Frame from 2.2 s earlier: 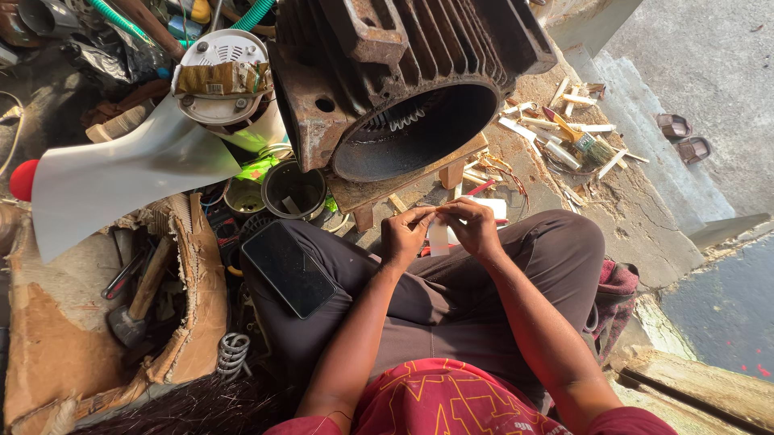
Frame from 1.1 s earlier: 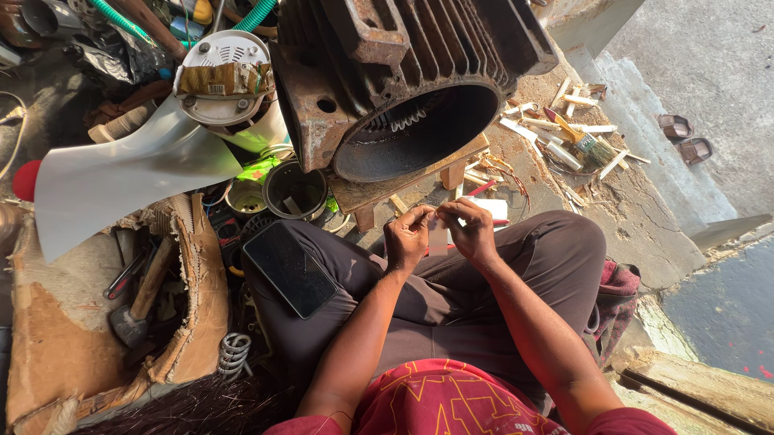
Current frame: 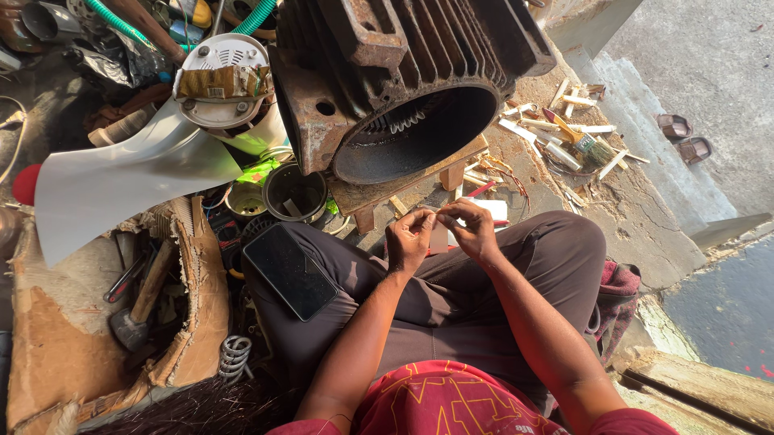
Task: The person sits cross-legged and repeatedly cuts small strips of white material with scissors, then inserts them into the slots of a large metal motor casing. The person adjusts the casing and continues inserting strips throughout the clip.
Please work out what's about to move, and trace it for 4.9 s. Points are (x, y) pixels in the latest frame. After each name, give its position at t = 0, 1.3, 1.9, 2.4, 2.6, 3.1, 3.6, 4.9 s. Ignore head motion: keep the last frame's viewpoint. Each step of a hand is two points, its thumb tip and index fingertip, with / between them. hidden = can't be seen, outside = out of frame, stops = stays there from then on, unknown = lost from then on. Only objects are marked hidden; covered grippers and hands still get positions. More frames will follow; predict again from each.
small white insulation strip: (435, 214) (434, 212) (440, 219) (435, 216) (406, 212) (436, 217) (439, 222) (421, 218)
left hand: (434, 216)/(434, 214) (429, 214)/(429, 213) (440, 221)/(435, 214) (436, 218)/(428, 209) (417, 207)/(415, 204) (435, 218)/(436, 211) (430, 215)/(425, 209) (418, 212)/(420, 209)
right hand: (439, 219)/(437, 216) (440, 215)/(440, 208) (445, 218)/(441, 214) (446, 220)/(441, 214) (461, 216)/(460, 214) (441, 217)/(441, 212) (449, 218)/(449, 212) (459, 214)/(458, 212)

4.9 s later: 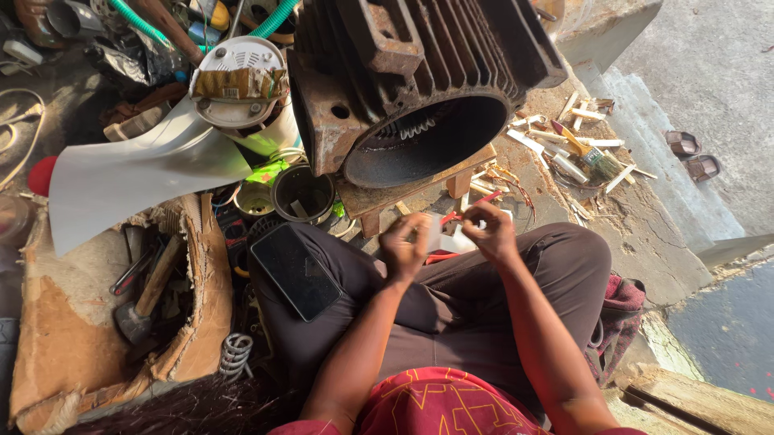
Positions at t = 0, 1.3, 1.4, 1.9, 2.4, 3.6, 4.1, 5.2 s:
large finned metal motor casing: (417, 87) (417, 87) (417, 87) (417, 87) (417, 87) (417, 87) (413, 66) (415, 60)
small white insulation strip: (426, 225) (443, 220) (443, 213) (434, 219) (440, 219) (455, 118) hidden hidden
left hand: (423, 218)/(425, 215) (436, 223)/(438, 221) (440, 221)/(442, 221) (432, 217)/(427, 216) (438, 225)/(435, 217) (302, 136)/(276, 108) (395, 124)/(343, 80) (411, 125)/(359, 91)
right hand: (464, 222)/(463, 220) (456, 220)/(457, 220) (448, 225)/(449, 223) (439, 232)/(441, 208) (448, 233)/(450, 209) (457, 125)/(461, 114) (453, 116)/(460, 109) (448, 111)/(446, 102)

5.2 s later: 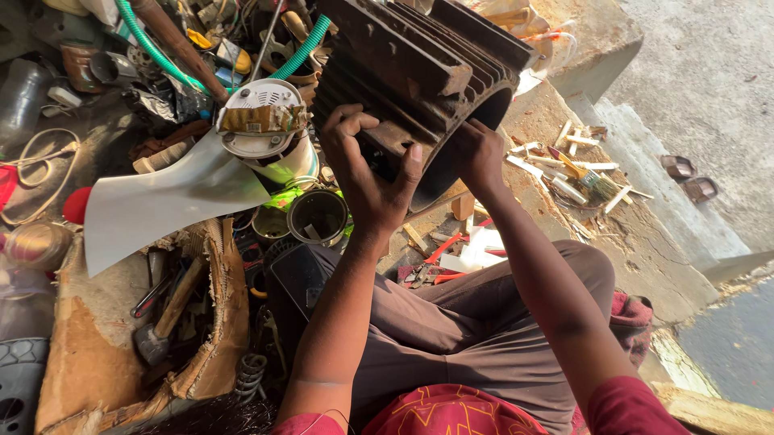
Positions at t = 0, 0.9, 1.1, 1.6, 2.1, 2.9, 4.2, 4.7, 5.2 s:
left hand: (419, 147)/(373, 119) (423, 148)/(376, 120) (424, 148)/(376, 119) (426, 148)/(377, 119) (422, 148)/(375, 122) (411, 152)/(369, 123) (391, 154)/(354, 126) (378, 155)/(344, 119) (379, 156)/(345, 120)
right hand: (451, 137)/(449, 129) (459, 159)/(451, 135) (461, 156)/(460, 132) (460, 161)/(459, 140) (455, 151)/(453, 141) (446, 155)/(446, 142) (446, 150)/(441, 132) (448, 148)/(442, 137) (448, 157)/(436, 140)

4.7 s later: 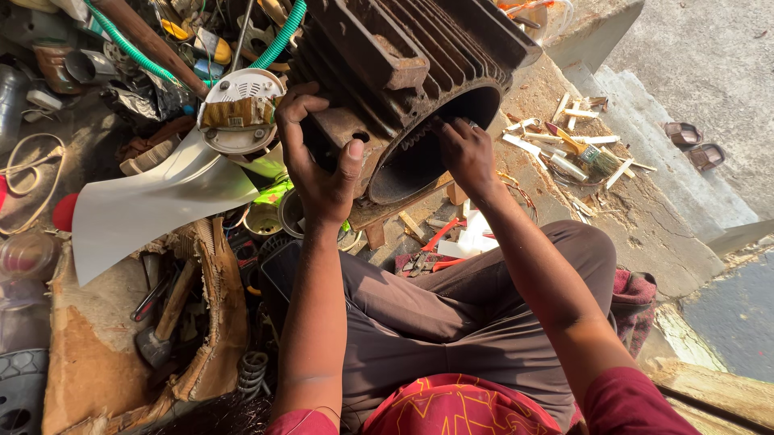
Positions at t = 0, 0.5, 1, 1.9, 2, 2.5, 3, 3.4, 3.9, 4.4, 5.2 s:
large finned metal motor casing: (403, 87) (406, 87) (406, 89) (439, 89) (448, 78) (470, 70) (473, 70) (471, 71) (473, 67) (478, 60) (481, 55)
left hand: (360, 147)/(324, 110) (361, 148)/(325, 111) (361, 147)/(326, 110) (287, 154)/(284, 146) (317, 140)/(314, 133) (371, 137)/(368, 133) (384, 109)/(375, 106) (381, 110)/(372, 103) (381, 110)/(373, 102) (384, 105)/(382, 96) (388, 97)/(386, 91)
right hand: (440, 132)/(433, 120) (441, 141)/(428, 124) (443, 134)/(439, 122) (451, 81)/(447, 66) (454, 61)/(450, 46) (467, 34)/(463, 19) (469, 47)/(465, 34) (466, 50)/(461, 38) (472, 58)/(467, 48) stops

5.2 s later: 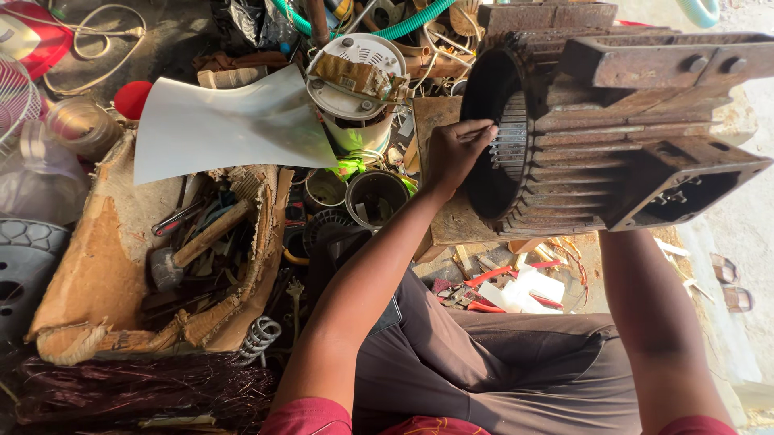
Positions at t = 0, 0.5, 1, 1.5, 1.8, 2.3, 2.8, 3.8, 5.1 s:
large finned metal motor casing: (599, 127) (540, 137) (501, 126) (523, 135) (539, 135) (514, 130) (489, 121) (535, 130) (594, 129)
left hand: (495, 129)/(492, 122) (451, 113)/(469, 107) (366, 91)/(380, 70) (429, 208)/(391, 150) (450, 206)/(415, 138) (388, 188)/(375, 137) (383, 41)/(407, 47) (449, 157)/(440, 129) (499, 144)/(489, 135)
right hand: (587, 125)/(582, 113) (556, 174)/(548, 162) (513, 188)/(523, 180) (523, 199)/(523, 178) (540, 187)/(545, 182) (539, 170)/(546, 160) (525, 171)/(529, 165) (549, 135)/(574, 119) (563, 103)/(576, 84)

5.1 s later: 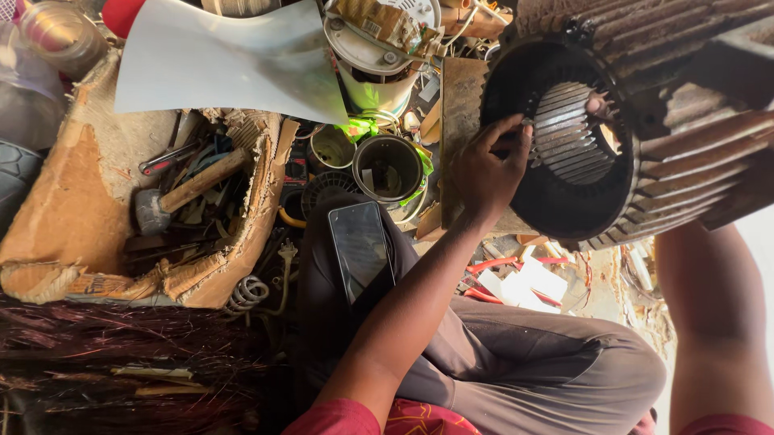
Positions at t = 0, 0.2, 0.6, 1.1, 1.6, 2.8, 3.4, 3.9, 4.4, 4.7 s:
large finned metal motor casing: (635, 127) (636, 124) (636, 127) (636, 124) (647, 122) (571, 125) (580, 124) (552, 114) (559, 115) (613, 136)
left hand: (528, 130)/(520, 118) (528, 132)/(520, 120) (525, 130)/(517, 120) (523, 132)/(515, 117) (519, 111)/(508, 104) (459, 46)/(474, 39) (534, 135)/(523, 112) (427, 153)/(435, 125) (473, 130)/(478, 106) (520, 123)/(522, 102)
right hand: (604, 92)/(622, 72) (607, 92)/(623, 72) (611, 91)/(625, 72) (608, 98)/(619, 81) (632, 117)/(647, 103) (544, 222)/(557, 218) (586, 184)/(604, 182) (588, 172)/(605, 157) (568, 177)/(608, 163) (553, 237)/(550, 236)

